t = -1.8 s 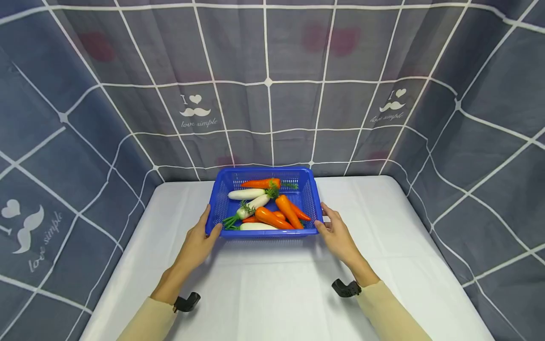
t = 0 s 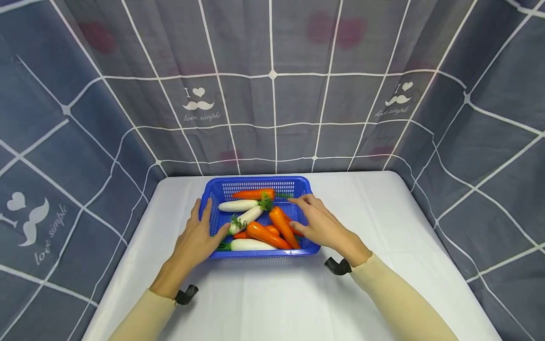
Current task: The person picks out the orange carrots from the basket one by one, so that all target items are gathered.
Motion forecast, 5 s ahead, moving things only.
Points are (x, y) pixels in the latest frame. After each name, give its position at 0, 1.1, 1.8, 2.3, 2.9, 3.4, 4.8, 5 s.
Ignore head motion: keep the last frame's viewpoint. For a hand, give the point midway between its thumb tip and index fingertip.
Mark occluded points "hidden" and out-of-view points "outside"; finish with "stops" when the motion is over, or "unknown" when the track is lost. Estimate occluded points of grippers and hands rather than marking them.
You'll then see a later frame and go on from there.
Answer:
orange carrot: (284, 226) (282, 228) (283, 210) (304, 201) (330, 203) (330, 215) (324, 216) (324, 216)
right hand: (287, 214) (270, 223) (276, 204) (292, 188) (323, 189) (324, 202) (308, 183) (292, 185)

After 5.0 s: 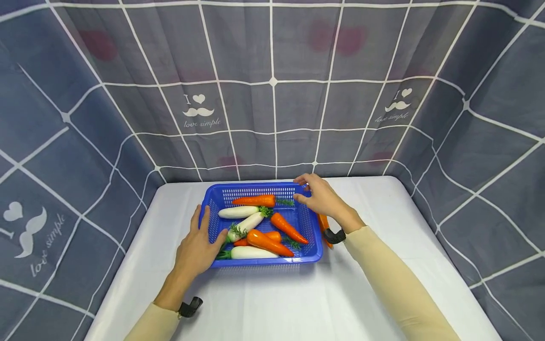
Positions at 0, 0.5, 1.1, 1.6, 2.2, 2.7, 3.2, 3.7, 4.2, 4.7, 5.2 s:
orange carrot: (256, 201) (256, 201) (253, 203) (256, 203) (271, 202) (298, 197) (334, 198) (345, 206) (344, 215) (343, 222) (343, 225)
right hand: (292, 190) (267, 202) (263, 207) (264, 205) (274, 196) (302, 181) (328, 180) (335, 188) (334, 195) (334, 203) (334, 208)

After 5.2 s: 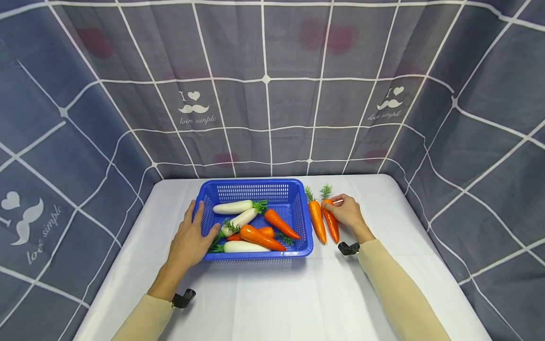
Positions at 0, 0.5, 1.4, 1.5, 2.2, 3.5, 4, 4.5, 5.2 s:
right hand: (327, 205) (325, 205) (327, 196) (324, 195) (297, 195) (247, 223) (241, 231) (243, 237) (246, 232)

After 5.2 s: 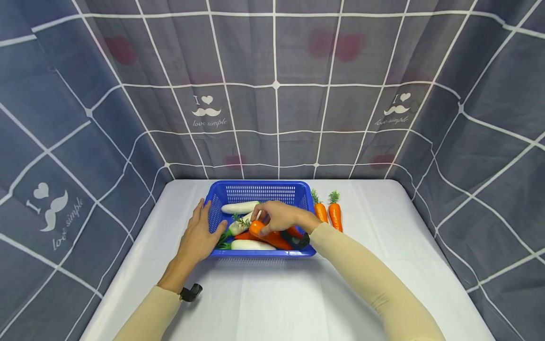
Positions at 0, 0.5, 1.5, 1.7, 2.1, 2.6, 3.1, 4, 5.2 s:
orange carrot: (269, 235) (272, 223) (303, 206) (311, 206) (322, 207) (337, 211) (347, 214) (348, 223) (347, 224)
right hand: (253, 231) (257, 216) (293, 193) (300, 192) (314, 193) (331, 197) (345, 200) (348, 212) (337, 198)

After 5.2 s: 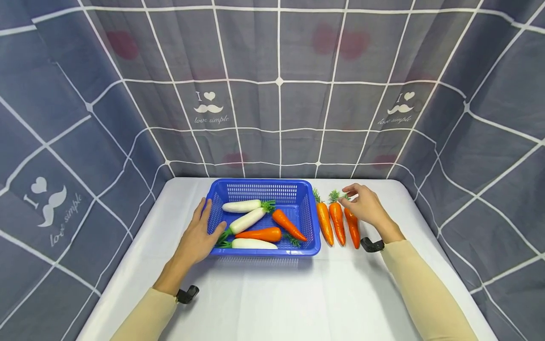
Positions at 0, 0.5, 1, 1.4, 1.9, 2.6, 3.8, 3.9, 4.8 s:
orange carrot: (288, 224) (288, 224) (288, 224) (288, 226) (287, 225) (288, 220) (320, 207) (324, 207) (357, 216)
right hand: (340, 197) (301, 195) (274, 210) (273, 219) (274, 220) (275, 213) (307, 194) (312, 195) (350, 200)

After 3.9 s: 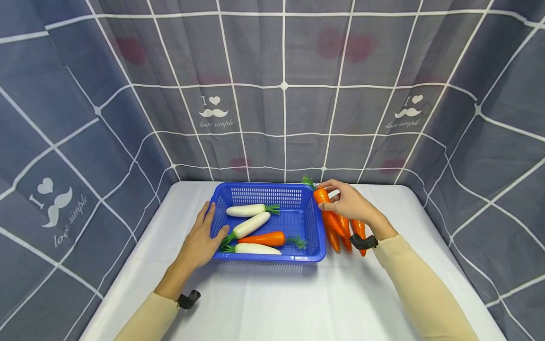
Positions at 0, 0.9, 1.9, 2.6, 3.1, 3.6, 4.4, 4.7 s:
orange carrot: (329, 211) (363, 221) (371, 232) stops
right hand: (316, 199) (357, 205) (368, 218) (370, 213) (353, 204) (319, 207) (277, 226) (270, 234)

